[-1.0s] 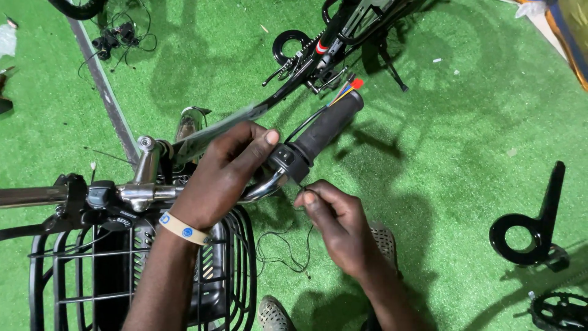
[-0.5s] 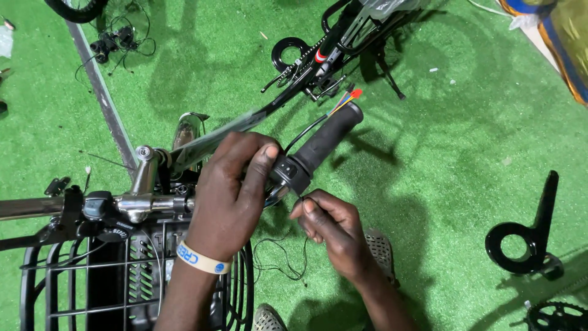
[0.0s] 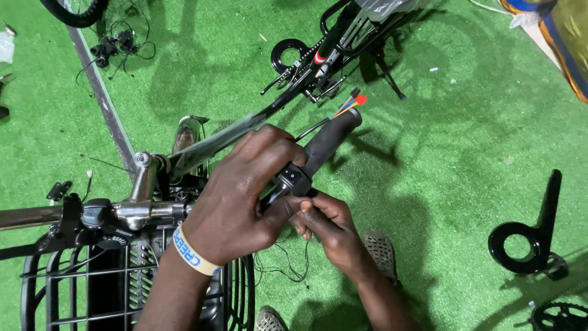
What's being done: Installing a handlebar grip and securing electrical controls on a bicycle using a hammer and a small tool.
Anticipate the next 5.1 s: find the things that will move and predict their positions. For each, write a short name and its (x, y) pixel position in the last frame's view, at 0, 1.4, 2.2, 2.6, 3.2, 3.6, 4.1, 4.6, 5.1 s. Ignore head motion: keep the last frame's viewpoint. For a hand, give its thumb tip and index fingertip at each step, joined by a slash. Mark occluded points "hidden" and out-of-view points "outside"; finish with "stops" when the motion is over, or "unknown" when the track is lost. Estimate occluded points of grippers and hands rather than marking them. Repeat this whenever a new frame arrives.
small folding hex key tool: (308, 207) (304, 236) (307, 224) (314, 229) (311, 224) (320, 227) (315, 227) stops
black bicycle with front basket: (196, 161) (196, 153) (202, 151) (194, 154) (197, 150) (197, 149) (199, 147) (195, 142) (194, 132)
left hand: (293, 204)/(301, 166) (307, 193)/(297, 165) (311, 196)/(299, 167) (309, 198)/(298, 167) (312, 198)/(299, 168) (311, 196)/(298, 167) (313, 198)/(297, 168) (310, 194)/(298, 166) (308, 189)/(299, 164)
right hand: (302, 208)/(283, 208) (301, 221)/(304, 211) (312, 219)/(303, 206) (321, 214)/(303, 218) (312, 231)/(310, 217) (314, 238)/(316, 217) (328, 223)/(316, 211) (312, 221)/(313, 210) (307, 229)/(307, 216)

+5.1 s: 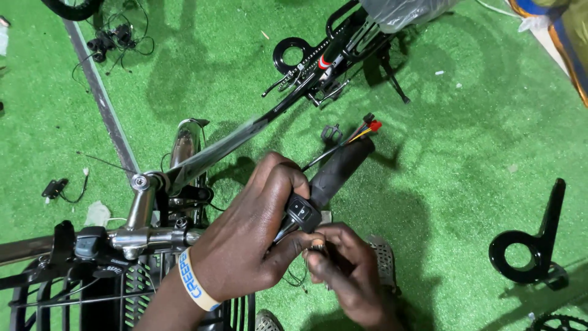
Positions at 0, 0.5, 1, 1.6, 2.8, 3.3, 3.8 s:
small folding hex key tool: (322, 249) (320, 257) (329, 249) (335, 243) hidden hidden outside
black bicycle with front basket: (195, 169) (193, 169) (186, 166) (194, 162) (166, 177) (323, 116) (323, 116)
left hand: (316, 231)/(307, 201) (321, 232)/(311, 198) (317, 230)/(309, 194) (326, 225)/(312, 192) (331, 215)/(308, 170) outside outside
right hand: (312, 256)/(311, 240) (321, 249)/(309, 250) (318, 251)/(322, 234) (326, 243)/(322, 246) unknown

